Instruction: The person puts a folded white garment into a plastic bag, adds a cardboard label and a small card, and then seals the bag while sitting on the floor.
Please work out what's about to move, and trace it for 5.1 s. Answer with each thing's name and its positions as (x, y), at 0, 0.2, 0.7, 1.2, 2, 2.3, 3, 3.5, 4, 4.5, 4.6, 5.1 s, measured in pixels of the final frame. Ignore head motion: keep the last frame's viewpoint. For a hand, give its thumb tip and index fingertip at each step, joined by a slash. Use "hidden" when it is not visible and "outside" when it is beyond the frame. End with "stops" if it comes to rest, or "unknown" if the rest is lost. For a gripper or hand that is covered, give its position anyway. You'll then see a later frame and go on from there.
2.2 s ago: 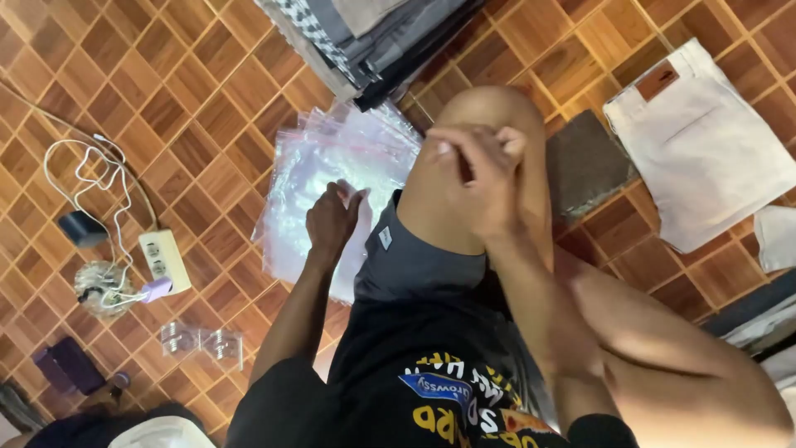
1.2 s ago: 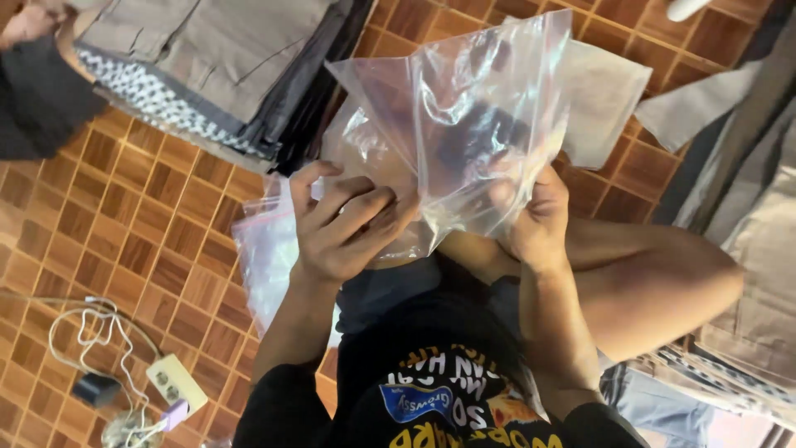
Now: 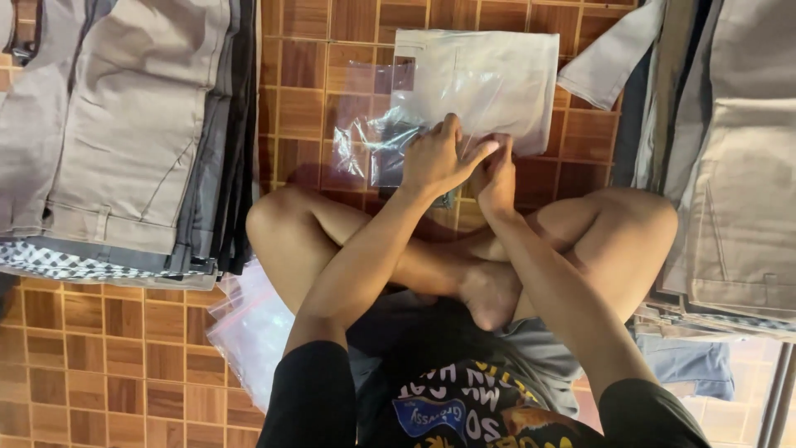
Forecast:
clear plastic zip bag: (420, 122) (408, 124) (437, 140) (488, 172) (391, 142) (390, 149) (333, 109) (320, 124) (359, 144) stops
folded white trousers: (476, 87) (476, 87) (476, 87) (476, 87) (476, 87) (476, 87) (489, 93) (494, 92) (509, 119) (509, 121) (510, 120) (486, 118)
left hand: (485, 145)/(457, 142) (452, 148)/(445, 158) (497, 185)/(488, 180) (440, 108)/(422, 89) (349, 109)/(336, 109) (458, 162)/(438, 178) (335, 113)/(339, 100) (354, 114)/(341, 106) (417, 148)/(426, 144) (414, 144)/(424, 143) (414, 142)/(425, 142) (419, 147)/(428, 145)
right hand: (480, 154)/(489, 144) (465, 161)/(476, 147) (475, 149)/(453, 145) (524, 131)/(436, 144) (484, 145)/(480, 149) (454, 165)/(455, 162) (441, 103)/(440, 78) (484, 171)/(476, 157) (539, 131)/(576, 115) (540, 130)/(559, 108) (551, 127)/(555, 97) (477, 172)/(491, 135)

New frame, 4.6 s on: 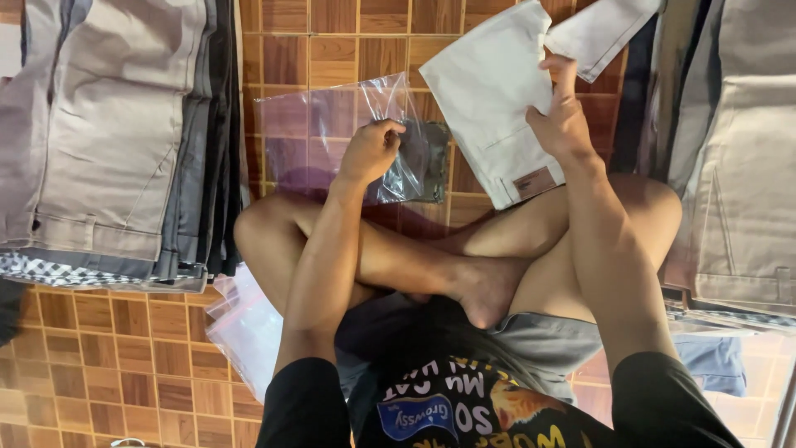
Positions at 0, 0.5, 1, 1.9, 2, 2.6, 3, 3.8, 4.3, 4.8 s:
clear plastic zip bag: (338, 141) (336, 145) (336, 147) (336, 145) (337, 145) (365, 110) (372, 101) (431, 104) (445, 105) (456, 110)
folded white trousers: (494, 106) (472, 103) (546, 88) (508, 89) (480, 112) (489, 159) (471, 146) (463, 167) (441, 144) (447, 111)
left hand: (394, 135)/(406, 133) (400, 139)/(410, 136) (396, 142)/(407, 140) (401, 140)/(396, 143) (400, 135)/(402, 137) (412, 157)/(417, 152) (435, 162)/(439, 149) (391, 107)/(406, 124) (384, 129)/(428, 139) (398, 143)/(457, 143)
right hand: (537, 112)/(537, 79) (464, 161)/(478, 121) (554, 85)/(533, 81) (527, 117)/(544, 112) (515, 128)/(516, 122) (466, 179)/(469, 167) (461, 183)/(459, 167) (438, 150)/(451, 136) (476, 258)/(433, 201) (476, 174)/(457, 157)

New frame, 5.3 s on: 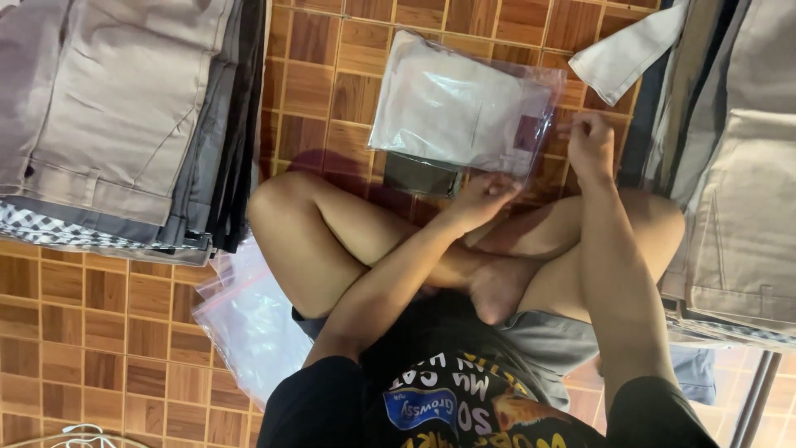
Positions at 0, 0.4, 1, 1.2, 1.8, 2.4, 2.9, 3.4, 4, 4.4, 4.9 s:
clear plastic zip bag: (464, 109) (467, 108) (466, 128) (474, 108) (596, 121) (479, 94) (470, 93) stops
folded white trousers: (455, 108) (462, 108) (465, 131) (471, 113) (594, 132) (475, 102) (467, 102) stops
left hand: (520, 185)/(518, 189) (421, 100)/(404, 103) (407, 55)/(400, 69) (386, 43)/(386, 63) (438, 155)/(447, 118) (413, 86)/(393, 104) (451, 96)/(435, 55) (448, 93)/(434, 52) (385, 91)/(343, 83) (386, 74)/(343, 74) (385, 78)/(342, 76)
right hand: (579, 122)/(571, 113) (535, 106)/(549, 120) (565, 73)/(551, 87) (585, 79)/(580, 96) (630, 29)/(637, 40) (606, 24)/(602, 61) (491, 95)/(505, 59) (487, 94)/(500, 61) outside outside outside

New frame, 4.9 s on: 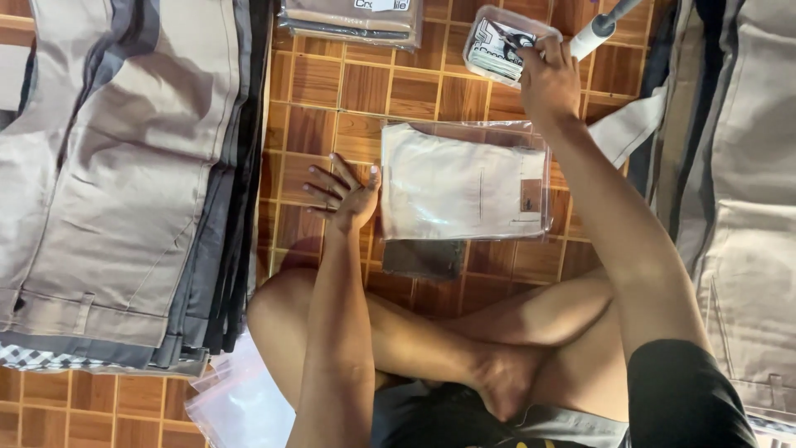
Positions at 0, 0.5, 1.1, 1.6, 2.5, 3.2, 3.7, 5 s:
white Crocodile cardboard label: hidden hidden hidden (461, 183) (461, 183) (461, 183) (461, 183) (456, 204)
small black-and-white card: hidden hidden hidden hidden (567, 36) (494, 194) (488, 192) (476, 205)
left hand: (383, 167)/(341, 162) (389, 176)/(344, 169) (389, 173)/(333, 160) (404, 181)/(332, 156) (402, 181)/(332, 155) (392, 173)/(328, 158) (417, 214)/(414, 209) (439, 204)/(442, 184)
right hand: (532, 61)/(517, 54) (500, 66)/(497, 53) (495, 74)/(493, 73) (542, 90)/(541, 91) (572, 45)/(574, 46) (531, 200)/(532, 191) (481, 206)/(488, 172) (463, 219)/(467, 177)

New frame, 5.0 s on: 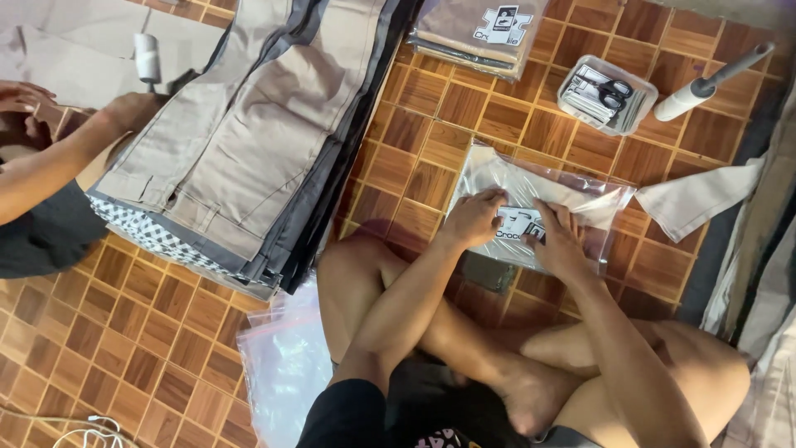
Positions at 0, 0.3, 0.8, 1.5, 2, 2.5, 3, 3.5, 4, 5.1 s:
clear plastic zip bag: (537, 212) (533, 217) (531, 219) (524, 214) (524, 211) (525, 212) (526, 211) (504, 204) (512, 210) (516, 219)
folded white trousers: (532, 214) (532, 214) (532, 214) (532, 214) (532, 214) (532, 214) (532, 214) (500, 206) (507, 212) (513, 221)
white Crocodile cardboard label: (517, 224) (520, 223) (647, 240) (585, 210) (601, 219) (584, 222) (600, 217) (567, 225) (565, 247) (481, 223)
small black-and-white card: (536, 231) (549, 223) (677, 238) (607, 216) (626, 229) (606, 232) (610, 230) (586, 229) (578, 240) (464, 214)
left hand: (502, 219)/(508, 203) (496, 213)/(501, 206) (524, 234)/(524, 217) (506, 228)/(515, 231) (505, 225)/(514, 227) (506, 224)/(515, 224) (513, 220)/(513, 217) (547, 242)/(537, 233) (543, 240)/(536, 246) (448, 186)/(437, 176)
right hand: (520, 239)/(534, 201) (535, 226)/(544, 214) (676, 238)/(680, 231) (605, 213)/(603, 204) (624, 220)/(630, 208) (605, 230)/(610, 224) (606, 229)/(610, 232) (581, 219)/(582, 215) (581, 241)/(583, 237) (599, 211)/(601, 217)

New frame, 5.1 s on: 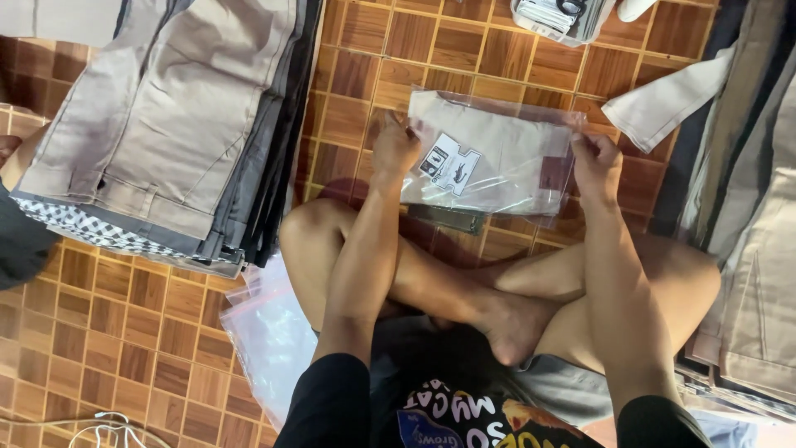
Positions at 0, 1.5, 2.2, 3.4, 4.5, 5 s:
clear plastic zip bag: (489, 156) (544, 201) (545, 188) (526, 202) (524, 207) (520, 211)
folded white trousers: (486, 158) (542, 210) (544, 192) (535, 211) (530, 216) (527, 219)
left hand: (412, 131)/(400, 121) (467, 189)/(483, 190) (505, 184)/(512, 165) (578, 202)/(575, 190) (566, 204)/(571, 203) (559, 205)/(562, 199)
right hand: (573, 134)/(576, 140) (601, 188)/(590, 140) (552, 185)/(565, 159) (571, 196)/(569, 195) (567, 203)/(569, 206) (573, 205)/(571, 206)

